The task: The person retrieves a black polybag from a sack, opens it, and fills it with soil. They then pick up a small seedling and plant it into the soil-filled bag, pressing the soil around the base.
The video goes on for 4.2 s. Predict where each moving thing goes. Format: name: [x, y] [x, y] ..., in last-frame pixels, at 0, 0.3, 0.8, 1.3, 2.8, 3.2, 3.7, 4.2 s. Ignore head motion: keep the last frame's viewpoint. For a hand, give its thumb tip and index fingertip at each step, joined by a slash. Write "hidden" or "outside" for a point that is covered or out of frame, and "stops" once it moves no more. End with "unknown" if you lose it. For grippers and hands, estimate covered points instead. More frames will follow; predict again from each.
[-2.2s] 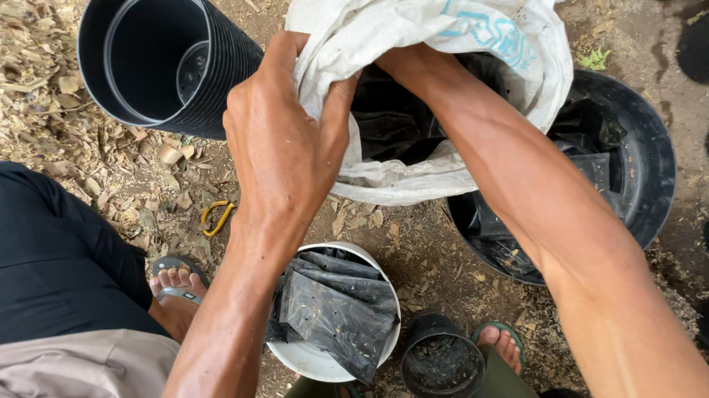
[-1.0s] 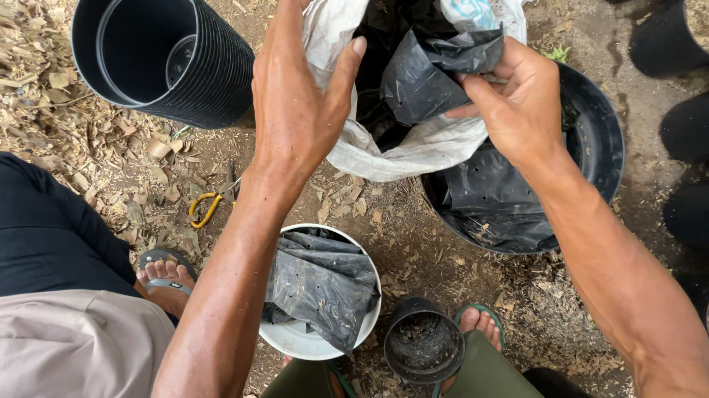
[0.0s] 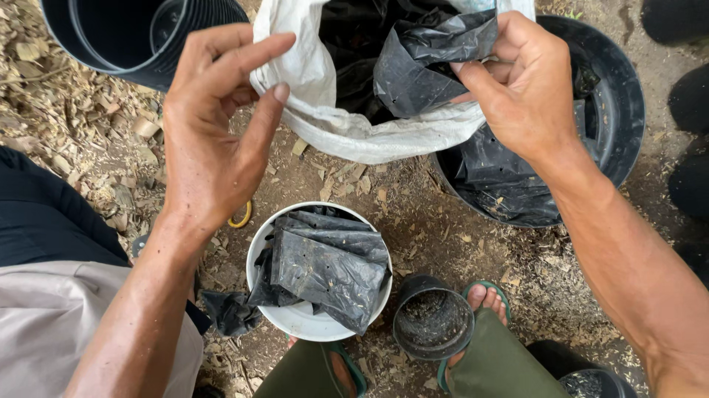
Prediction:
black plastic polybag: [429, 63] [415, 65] [421, 83] [417, 83] [410, 81] [465, 80] [592, 205] [672, 371]
white woven sack: [388, 64] [371, 87] stops
left hand: [280, 94]/[287, 48] [399, 126]/[336, 42] [394, 133]/[360, 71] [391, 118]/[370, 57] [377, 85]/[370, 45] [430, 146]/[427, 51] [543, 247]/[600, 166] [638, 368]/[650, 318]
right hand: [458, 60]/[455, 39] [444, 67]/[445, 41] [473, 68]/[483, 36] [465, 68]/[466, 57] [409, 92]/[430, 87] [454, 98]/[492, 104] [613, 235]/[617, 198] outside

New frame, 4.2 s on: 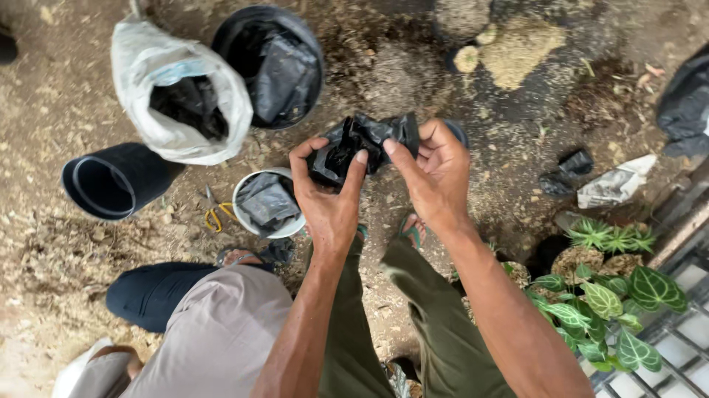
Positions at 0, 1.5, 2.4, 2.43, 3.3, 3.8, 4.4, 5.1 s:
black plastic polybag: [360, 146] [474, 57] outside [432, 4] [455, 123] [469, 86] [488, 88] [488, 96]
left hand: [362, 159]/[328, 145] [464, 69]/[436, 92] outside/[425, 21] outside/[423, 32] [451, 136]/[440, 144] [487, 101]/[485, 100] [472, 104]/[467, 106] [483, 103]/[483, 104]
right hand: [390, 144]/[403, 146] [521, 43]/[520, 37] outside outside [469, 116]/[467, 113] [481, 86]/[479, 90] [489, 72]/[490, 72] [500, 96]/[493, 101]

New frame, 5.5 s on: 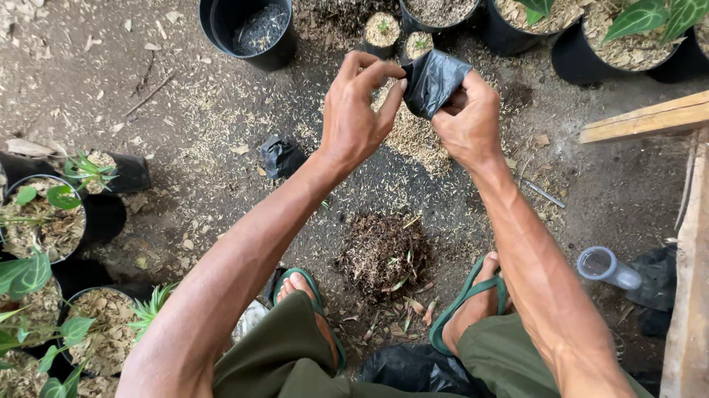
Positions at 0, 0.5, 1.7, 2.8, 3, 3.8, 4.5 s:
black plastic polybag: [432, 83] [381, 81] [389, 172] [410, 161] [398, 158] [405, 176] [394, 194]
left hand: [398, 85]/[393, 81] [350, 95]/[354, 94] [385, 188]/[388, 182] [398, 144]/[393, 142] [378, 155]/[381, 147] [386, 184]/[387, 181] [388, 204]/[382, 188]
right hand: [422, 98]/[431, 75] [439, 81]/[436, 65] [400, 171]/[405, 180] [424, 187]/[424, 182] [407, 184]/[406, 171] [400, 179]/[405, 184] [407, 195]/[401, 203]

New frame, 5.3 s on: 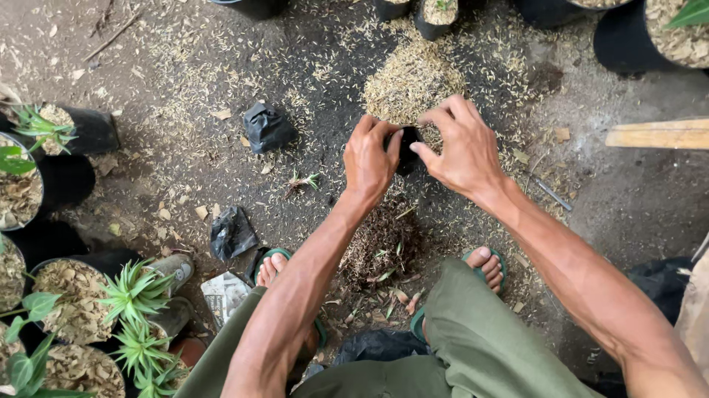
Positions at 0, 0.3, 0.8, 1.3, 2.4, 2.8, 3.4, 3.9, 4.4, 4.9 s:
black plastic polybag: [405, 147] [405, 118] [403, 125] [344, 90] [351, 130] [291, 98] [372, 136] [373, 134] [375, 132] [384, 132]
left hand: [397, 136]/[395, 134] [387, 109]/[384, 110] [383, 107]/[380, 105] [305, 94]/[308, 86] [321, 135]/[319, 133] [257, 113]/[254, 107] [354, 136]/[347, 141] [360, 145]/[363, 124] [371, 149]/[368, 115] [361, 150]/[367, 130]
right hand: [418, 147]/[426, 128] [427, 117]/[435, 116] [425, 115]/[429, 113] [430, 148]/[467, 99] [379, 114]/[379, 81] [347, 183]/[339, 146] [432, 99]/[422, 88] [434, 107]/[432, 87] [384, 133]/[380, 115] [409, 108]/[402, 102]

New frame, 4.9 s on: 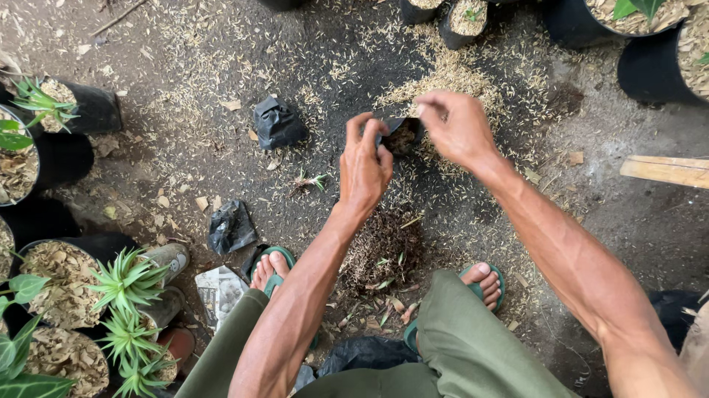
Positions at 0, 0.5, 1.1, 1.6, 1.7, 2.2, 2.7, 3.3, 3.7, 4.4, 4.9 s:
black plastic polybag: [399, 136] [351, 127] [388, 141] [404, 148] [403, 148] [404, 150] [398, 145] [397, 140] [393, 145] stops
left hand: [374, 152]/[382, 132] [340, 142]/[349, 118] [372, 137]/[379, 131] [379, 155]/[388, 127] [378, 154]/[388, 127] [377, 156]/[387, 129] [378, 157]/[385, 129] [418, 161]/[398, 143] [396, 166]/[401, 167] [395, 146]/[358, 125] [375, 152]/[374, 161]
right hand: [427, 114]/[420, 106] [387, 128]/[388, 86] [474, 120]/[471, 102] [474, 129]/[473, 108] [463, 124]/[464, 99] [401, 153]/[389, 129] [442, 137]/[455, 110] [437, 134]/[444, 90] [450, 123]/[454, 97] [473, 106]/[467, 94] [413, 141]/[407, 125]

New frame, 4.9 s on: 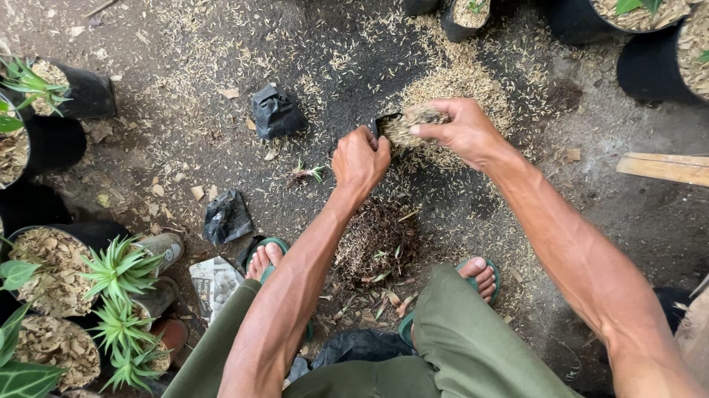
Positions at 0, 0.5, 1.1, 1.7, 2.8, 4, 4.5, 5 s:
left hand: [376, 144]/[375, 153] [375, 141]/[370, 150] [358, 139]/[360, 144] [355, 129]/[357, 136] [396, 153]/[386, 149] [379, 137]/[371, 133] [381, 133]/[374, 130] [373, 141]/[364, 151]
right hand: [415, 132]/[410, 116] [393, 140]/[392, 135] [416, 150]/[404, 154] [418, 102]/[430, 72] [447, 133]/[447, 111] [408, 136]/[403, 133] [388, 142]/[387, 132] [390, 149]/[382, 137]

